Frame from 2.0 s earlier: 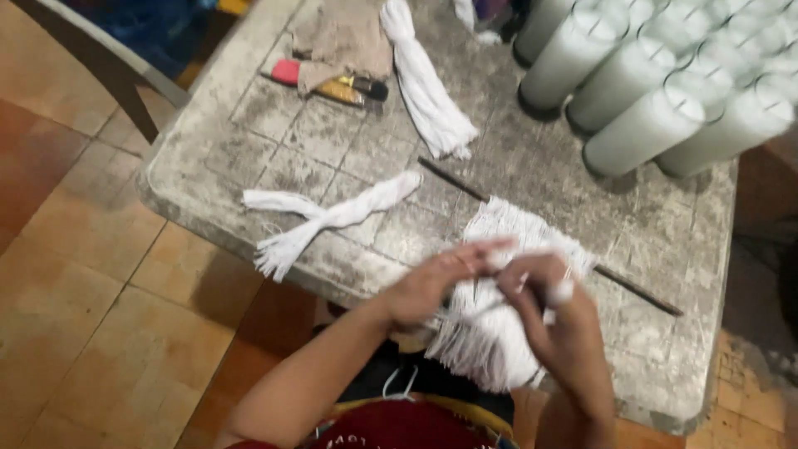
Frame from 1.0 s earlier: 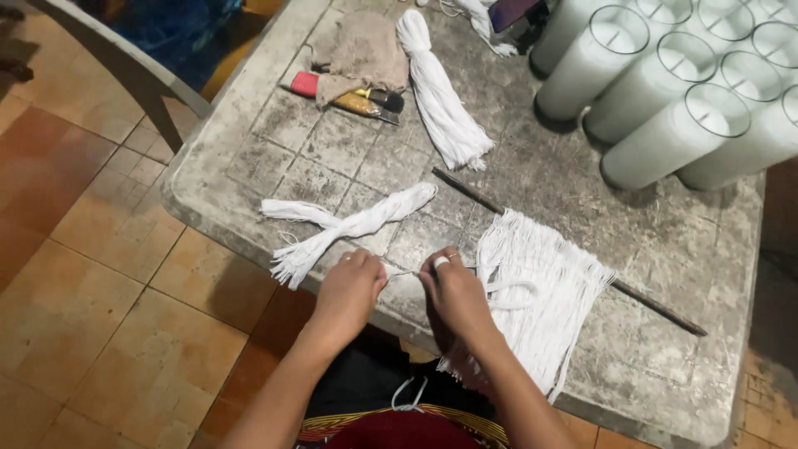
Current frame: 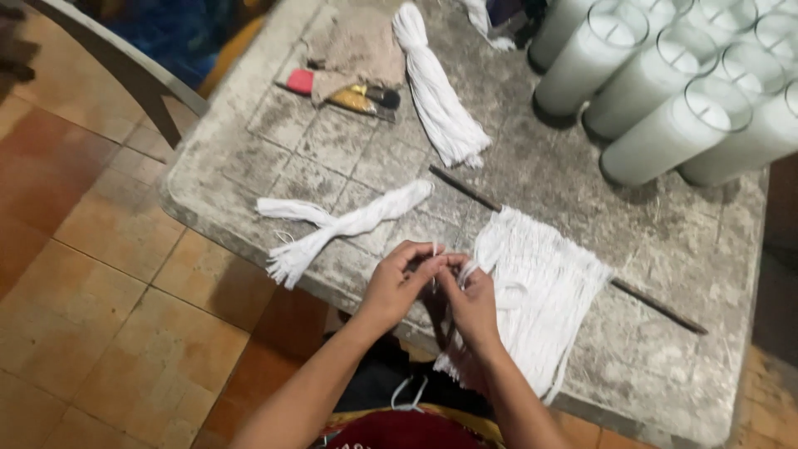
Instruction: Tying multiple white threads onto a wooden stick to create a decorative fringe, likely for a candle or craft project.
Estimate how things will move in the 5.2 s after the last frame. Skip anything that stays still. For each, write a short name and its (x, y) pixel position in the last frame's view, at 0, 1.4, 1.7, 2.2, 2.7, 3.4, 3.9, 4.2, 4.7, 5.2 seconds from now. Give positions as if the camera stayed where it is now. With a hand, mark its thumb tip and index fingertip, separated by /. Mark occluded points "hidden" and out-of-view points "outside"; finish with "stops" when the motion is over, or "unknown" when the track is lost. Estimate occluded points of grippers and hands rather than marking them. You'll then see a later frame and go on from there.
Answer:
looped bunch of white threads: (501, 289) (499, 286) (503, 284) (500, 283) (503, 291) (487, 284) (480, 269) (490, 267) (489, 272) (491, 278)
single white thread: (435, 262) (268, 120) (355, 100) (425, 183) (408, 247) (415, 243) (421, 242) (414, 242) (416, 246) (432, 260)
left hand: (441, 258)/(438, 248) (236, 141)/(235, 147) (326, 98)/(331, 109) (443, 125)/(456, 74) (419, 289)/(423, 284) (436, 289)/(441, 285) (434, 272)/(435, 273) (431, 276)/(431, 273) (433, 285)/(431, 284) (445, 283)/(434, 263)
right hand: (438, 264)/(437, 263) (425, 279)/(418, 274) (425, 277)/(419, 271) (424, 277)/(419, 274) (437, 282)/(430, 286) (441, 275)/(437, 266) (442, 265)/(431, 257) (448, 257)/(438, 256) (447, 264)/(442, 259) (447, 266)/(437, 259)

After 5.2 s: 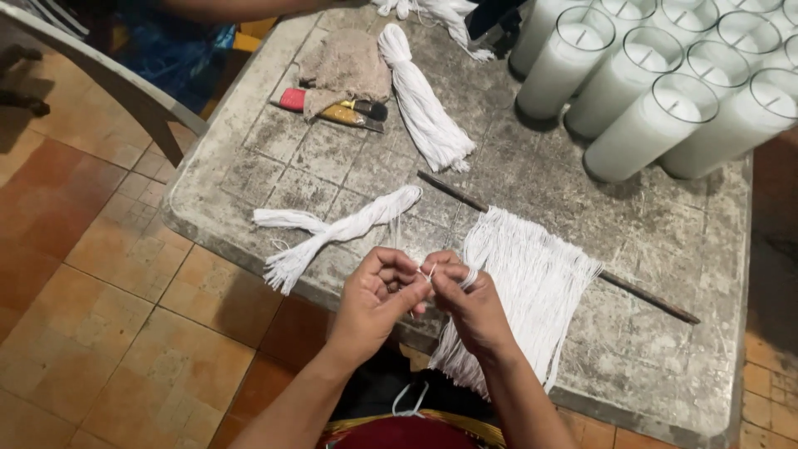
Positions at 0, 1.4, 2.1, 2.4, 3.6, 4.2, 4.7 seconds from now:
looped bunch of white threads: (471, 279) (528, 264) (517, 259) (522, 260) (459, 280) (485, 287) (491, 331)
single white thread: (414, 264) (433, 267) (412, 247) (436, 255) (395, 281) (377, 287) (397, 303)
left hand: (425, 286)/(416, 267) (369, 271)/(370, 263) (304, 232)/(311, 223) (347, 271)/(351, 260) (422, 287)/(428, 288) (416, 298)/(425, 284) (433, 311)/(437, 300)
right hand: (429, 270)/(419, 263) (586, 233)/(586, 234) (535, 240)/(531, 240) (564, 235)/(562, 234) (403, 308)/(402, 298) (434, 300)/(435, 287) (428, 349)/(430, 337)

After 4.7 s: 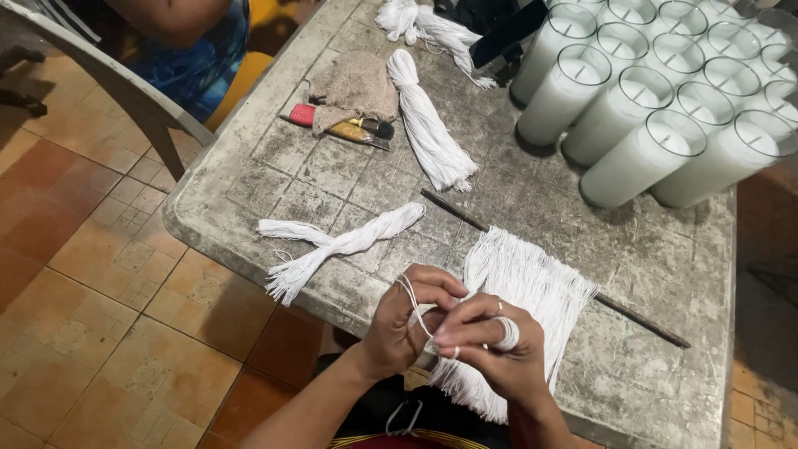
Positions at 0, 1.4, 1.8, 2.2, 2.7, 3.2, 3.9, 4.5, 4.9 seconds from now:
looped bunch of white threads: (506, 334) (458, 316) (458, 319) (454, 316) (456, 317) (469, 313) (471, 317) (486, 315) (466, 308)
single white thread: (415, 306) (464, 280) (459, 284) (457, 279) (447, 282) (448, 294) (454, 295) (462, 301) (465, 283)
left hand: (449, 314)/(453, 304) (462, 282)/(455, 282) (462, 293)/(463, 274) (455, 286)/(453, 283) (431, 266)/(430, 273) (448, 294)/(445, 294) (451, 317)/(447, 314) (459, 314)/(459, 313) (456, 278)/(452, 276)
right hand: (445, 351)/(448, 339) (469, 286)/(470, 285) (473, 284)/(471, 289) (467, 279)/(462, 289) (465, 282)/(461, 288) (450, 294)/(456, 293) (458, 285)/(457, 286) (462, 291)/(466, 291) (462, 294)/(460, 294)

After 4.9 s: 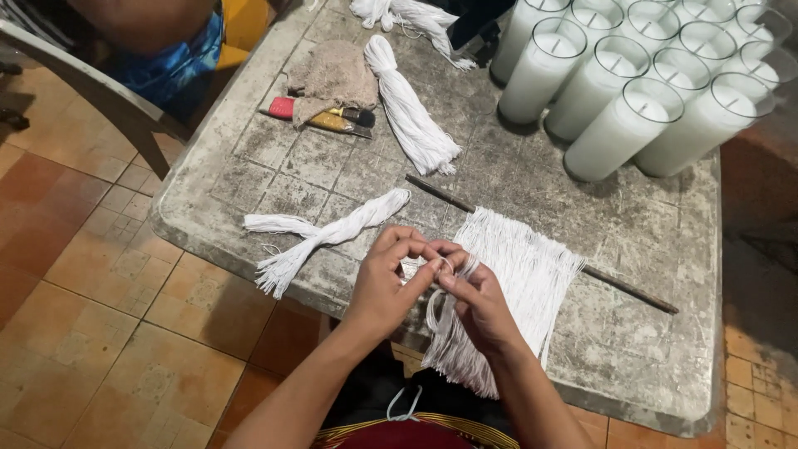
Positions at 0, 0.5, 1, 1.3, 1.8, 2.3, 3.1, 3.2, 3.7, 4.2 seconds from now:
looped bunch of white threads: (446, 289) (457, 282) (446, 304) (462, 307) (453, 338) (463, 326) (471, 321) (472, 321) (460, 308) (466, 311)
single white thread: (444, 264) (452, 266) (452, 277) (452, 298) (456, 323) (461, 312) (459, 327) (459, 325) (455, 328) (464, 343)
left hand: (434, 261)/(431, 259) (441, 276)/(433, 276) (447, 291)/(456, 279) (446, 306)/(450, 308) (453, 326)/(445, 335) (461, 319)/(446, 332) (462, 335)/(456, 336) (458, 333)/(454, 334) (454, 336)/(449, 337) (457, 346)/(452, 350)
right hand: (441, 275)/(441, 277) (474, 246)/(449, 239) (459, 268)/(426, 266) (462, 294)/(450, 338) (465, 316)/(480, 361) (467, 309)/(478, 351) (462, 315)/(461, 333) (462, 319)/(468, 336) (460, 321)/(461, 345) (470, 341)/(472, 356)

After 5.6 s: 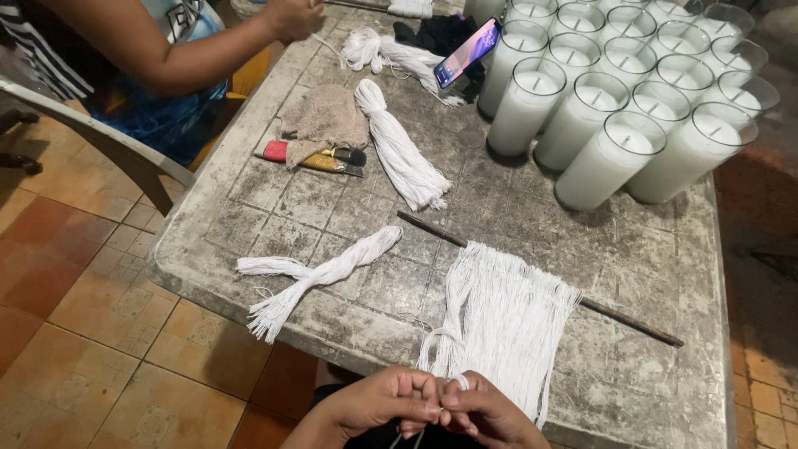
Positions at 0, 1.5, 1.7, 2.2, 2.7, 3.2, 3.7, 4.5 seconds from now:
looped bunch of white threads: (446, 362) (447, 336) (456, 349) (457, 362) (447, 376) (441, 374) (435, 391) (456, 335)
single white thread: (441, 409) (433, 316) (439, 345) (436, 359) (431, 376) (428, 374) (427, 374) (444, 338)
left hand: (438, 414)/(430, 414) (422, 328)/(417, 310) (449, 351)/(456, 326) (431, 359)/(428, 360) (433, 365)/(424, 374) (432, 361)/(423, 376) (431, 354)/(431, 364) (434, 362)/(446, 353)
right hand: (442, 401)/(460, 424) (462, 302)/(456, 318) (442, 338)/(433, 356) (447, 352)/(451, 381) (443, 362)/(452, 391) (440, 367)/(442, 387) (433, 357)/(433, 381) (471, 297)/(465, 310)

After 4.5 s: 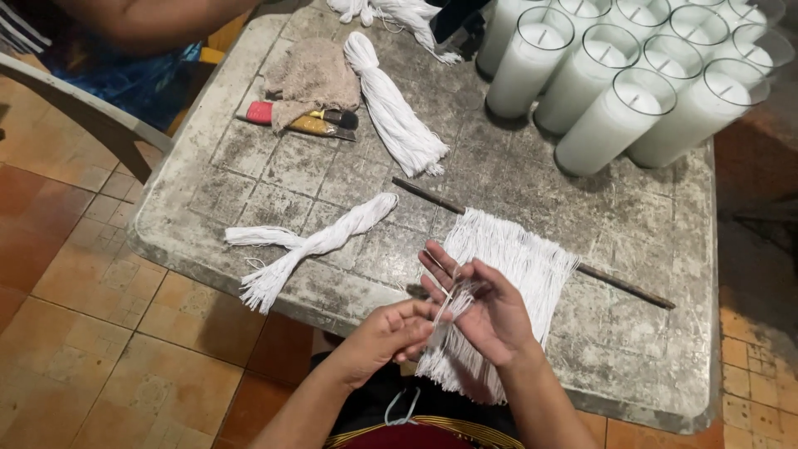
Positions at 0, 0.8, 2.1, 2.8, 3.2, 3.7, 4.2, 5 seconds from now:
looped bunch of white threads: (456, 302) (446, 307) (484, 352) (508, 368) (518, 376) (431, 338) (443, 323) (416, 339)
single white thread: (444, 304) (429, 305) (402, 313) hidden hidden hidden (436, 303) (422, 292)
left hand: (433, 328)/(445, 319) (425, 318)/(425, 338) (365, 291)/(368, 308) (368, 287)/(366, 299) (360, 292)/(365, 298) (412, 337)/(426, 327) (422, 311)/(428, 304) (416, 299)/(415, 300)
right hand: (472, 263)/(466, 276) (461, 264)/(461, 272) (485, 336)/(515, 338) unknown

